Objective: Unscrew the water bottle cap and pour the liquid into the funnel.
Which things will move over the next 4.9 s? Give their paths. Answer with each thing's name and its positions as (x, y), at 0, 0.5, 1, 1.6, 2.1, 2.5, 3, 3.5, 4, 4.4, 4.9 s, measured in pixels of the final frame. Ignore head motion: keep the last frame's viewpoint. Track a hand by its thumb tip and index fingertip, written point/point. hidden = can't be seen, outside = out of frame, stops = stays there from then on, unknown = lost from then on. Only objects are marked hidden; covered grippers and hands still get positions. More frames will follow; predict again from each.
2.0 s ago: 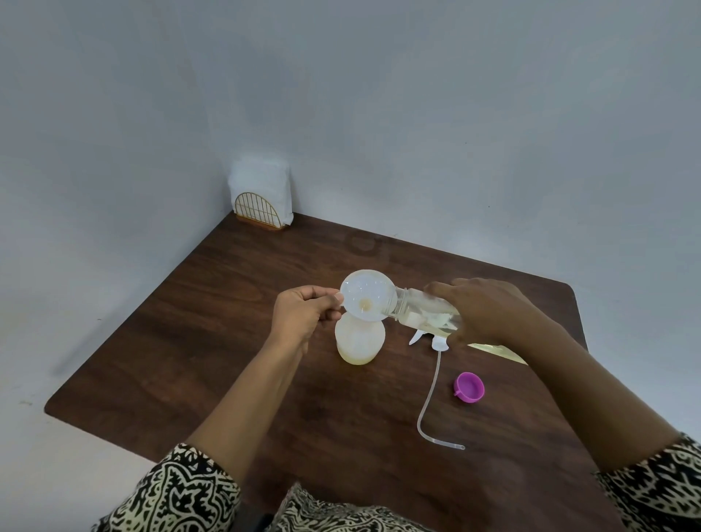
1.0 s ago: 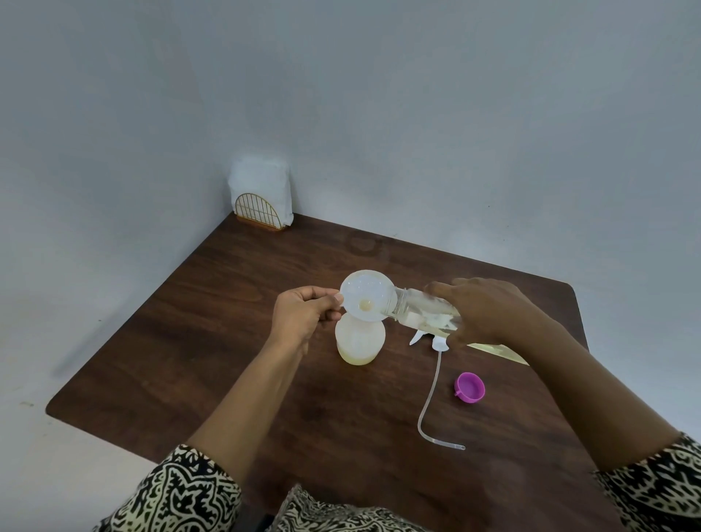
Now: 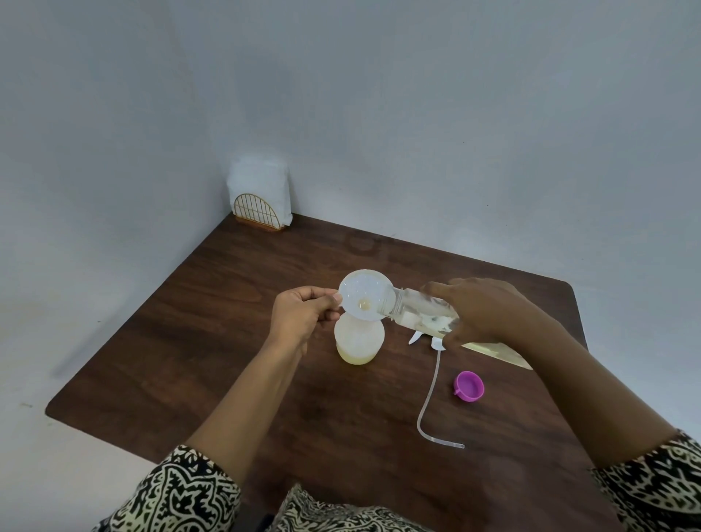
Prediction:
clear plastic water bottle: (437, 315) (438, 315) (437, 314) (436, 315) (437, 314) (438, 315) (442, 323) (443, 329) (443, 330) (438, 335) (440, 309)
right hand: (438, 333)/(420, 287) (438, 332)/(420, 287) (439, 332)/(419, 285) (438, 332)/(418, 286) (436, 333)/(420, 288) (439, 332)/(420, 288) (437, 342)/(429, 302) (435, 349)/(431, 307) (432, 348)/(429, 308) (423, 354)/(428, 311) (419, 326)/(436, 277)

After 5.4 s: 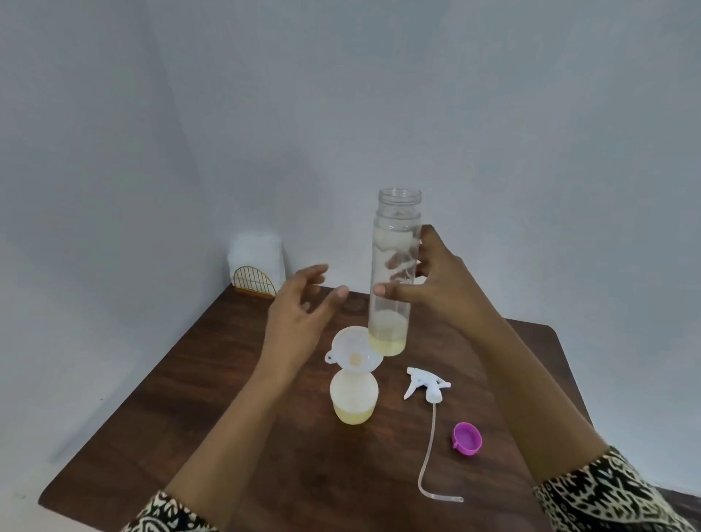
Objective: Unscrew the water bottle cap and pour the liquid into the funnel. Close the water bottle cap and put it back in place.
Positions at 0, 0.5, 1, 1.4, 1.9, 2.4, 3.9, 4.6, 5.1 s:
clear plastic water bottle: (393, 273) (353, 260) (352, 266) (356, 277) (351, 267) (327, 259) (283, 271) (283, 279) (301, 283)
purple bottle cap: (467, 439) (467, 439) (467, 438) (451, 427) (403, 179) (333, 177) (285, 199) (276, 221) (302, 243)
left hand: (345, 285)/(329, 263) (369, 248)/(357, 235) (369, 251)/(354, 237) (374, 266)/(360, 251) (369, 253)/(356, 238) (348, 234)/(334, 223) (310, 250)/(295, 243) (307, 264)/(289, 251) (318, 302)/(280, 280)
right hand: (372, 286)/(395, 237) (348, 298)/(365, 228) (466, 446)/(457, 395) (450, 440)/(450, 408) (391, 188)/(401, 163) (332, 191)/(328, 158) (288, 144)/(328, 191) (267, 243)/(259, 215) (295, 270)/(304, 244)

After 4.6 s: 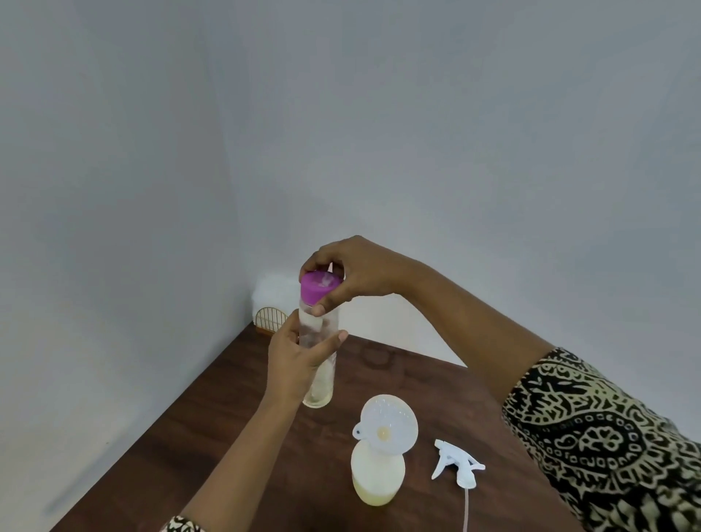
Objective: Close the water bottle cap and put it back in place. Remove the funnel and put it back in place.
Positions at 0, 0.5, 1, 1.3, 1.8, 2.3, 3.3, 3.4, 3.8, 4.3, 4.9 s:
clear plastic water bottle: (319, 344) (331, 340) (327, 313) stops
purple bottle cap: (320, 287) (337, 300) (331, 286) (324, 279) stops
white plastic funnel: (388, 424) (388, 424) (388, 424) (388, 424) (388, 424) (388, 429) (383, 417) (382, 412) (386, 408) (392, 399) (404, 336)
left hand: (344, 329)/(325, 312) (346, 361)/(306, 330) (316, 414)/(293, 386) (315, 414)/(293, 386) (315, 415)/(293, 391) (392, 474)/(368, 414) (395, 460)/(374, 435) (394, 458)/(375, 433) (391, 457)/(373, 430) (390, 460)/(376, 431) (332, 427)/(316, 407)
right hand: (308, 308)/(300, 275) (327, 327)/(337, 298) (321, 304)/(336, 288) (316, 297)/(330, 280) (334, 336)/(321, 328) (359, 427)/(345, 429) (407, 405)/(396, 403) (409, 401)/(397, 401) (412, 402)/(400, 402) (416, 399)/(407, 402) (423, 351)/(424, 356)

